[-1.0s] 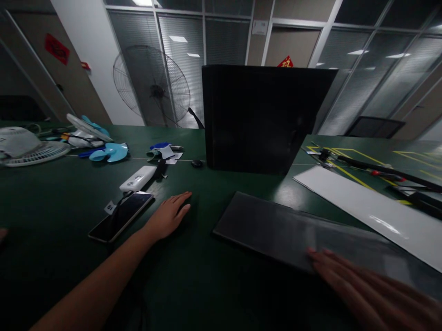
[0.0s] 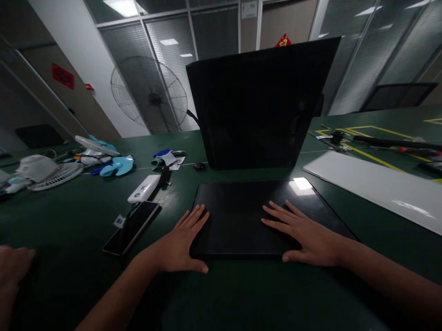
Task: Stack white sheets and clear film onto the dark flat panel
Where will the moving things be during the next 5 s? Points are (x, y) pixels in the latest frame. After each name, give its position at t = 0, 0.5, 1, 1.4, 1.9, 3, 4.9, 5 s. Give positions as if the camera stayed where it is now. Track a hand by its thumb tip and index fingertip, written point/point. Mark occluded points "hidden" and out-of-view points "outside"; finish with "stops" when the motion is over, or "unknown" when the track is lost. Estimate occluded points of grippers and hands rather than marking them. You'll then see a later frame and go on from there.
glossy clear film: (373, 187) (373, 187) (373, 187) (373, 187) (373, 187) (373, 187) (337, 188) (322, 192)
left hand: (206, 269)/(209, 213) (212, 260)/(212, 211) (215, 249)/(212, 209) (214, 248)/(216, 211) (215, 248)/(220, 226) (223, 255)/(220, 211) (217, 235)/(213, 209) (212, 226)/(209, 206)
right hand: (286, 259)/(264, 219) (278, 260)/(261, 221) (273, 249)/(260, 220) (263, 208)/(260, 195) (237, 180)/(237, 179) (201, 182)/(207, 180) (327, 196)/(331, 197) unknown

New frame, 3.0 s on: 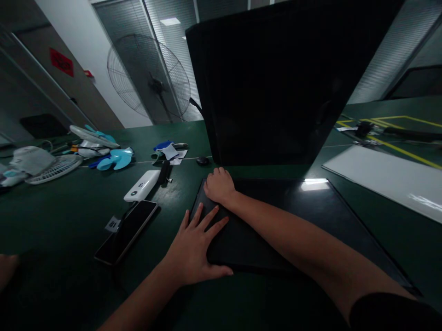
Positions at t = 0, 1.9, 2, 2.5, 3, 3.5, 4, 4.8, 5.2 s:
glossy clear film: (387, 177) (383, 198) (363, 201) (273, 218) (266, 217) (266, 217) (266, 217) hidden hidden
thin translucent white sheet: hidden hidden outside outside outside outside (378, 239) (266, 223) (268, 219)
left hand: (231, 278)/(227, 219) (224, 251)/(218, 217) (217, 240)/(213, 213) (210, 238)/(211, 213) (213, 239)/(209, 216) (216, 239)/(210, 216) (212, 232)/(208, 214) (213, 233)/(207, 211) (209, 231)/(205, 211)
right hand: (204, 181)/(211, 179) (364, 206)/(369, 207) unknown

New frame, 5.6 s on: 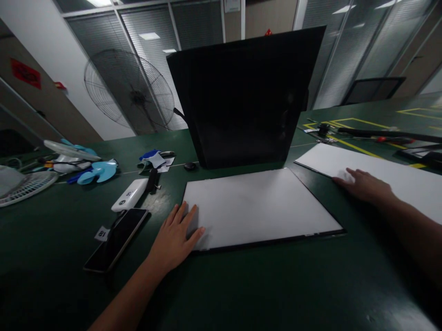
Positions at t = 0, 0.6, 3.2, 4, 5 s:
opaque white sheet: (373, 172) (363, 169) (254, 208) stops
frosted grey film: hidden hidden outside outside (398, 180)
left hand: (202, 228)/(195, 207) (200, 226)/(195, 208) (193, 221)/(198, 209) stops
right hand: (336, 174)/(348, 169) (337, 175)/(342, 179) (321, 188)/(308, 173) (310, 198)/(309, 188) (350, 180)/(355, 179)

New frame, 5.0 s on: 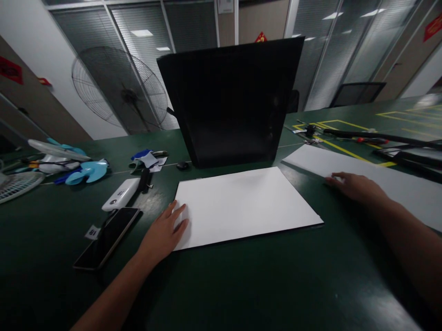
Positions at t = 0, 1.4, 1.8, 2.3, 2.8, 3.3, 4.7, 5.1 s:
frosted grey film: (363, 176) (245, 205) (246, 206) (240, 206) (239, 205) stops
right hand: (329, 177)/(335, 176) (284, 192)/(282, 179) (299, 183)/(301, 179) (293, 187)/(293, 183) (291, 190)/(291, 183) (290, 191)/(288, 182) (282, 238)/(262, 207) (282, 236)/(270, 225)

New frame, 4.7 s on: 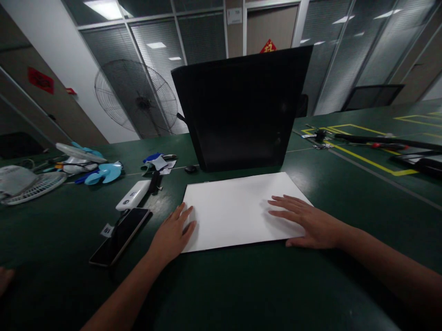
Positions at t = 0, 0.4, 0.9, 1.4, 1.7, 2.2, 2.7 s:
opaque white sheet: (243, 211) (243, 211) (242, 210) (240, 207) (240, 202) (241, 202) (244, 201)
frosted grey film: (243, 211) (243, 211) (242, 210) (240, 207) (240, 202) (241, 202) (244, 201)
left hand: (194, 222)/(192, 208) (194, 222)/(192, 209) (185, 214)/(189, 207) (176, 217)/(185, 206) (178, 226)/(186, 204) (176, 223)/(188, 204) (175, 221)/(191, 204)
right hand: (290, 246)/(269, 213) (291, 243)/(278, 232) (290, 242)/(286, 242) (292, 236)/(288, 237) (298, 227)/(290, 226) (287, 233)/(278, 220) (295, 216)/(279, 210)

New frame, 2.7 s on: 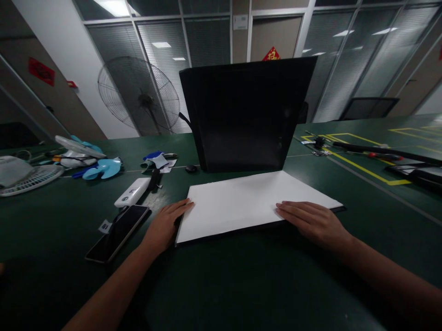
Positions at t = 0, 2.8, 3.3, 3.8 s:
opaque white sheet: (245, 202) (320, 176) stops
left hand: (175, 220)/(192, 203) (185, 218)/(188, 207) (185, 218)/(188, 207) (160, 200)/(168, 197)

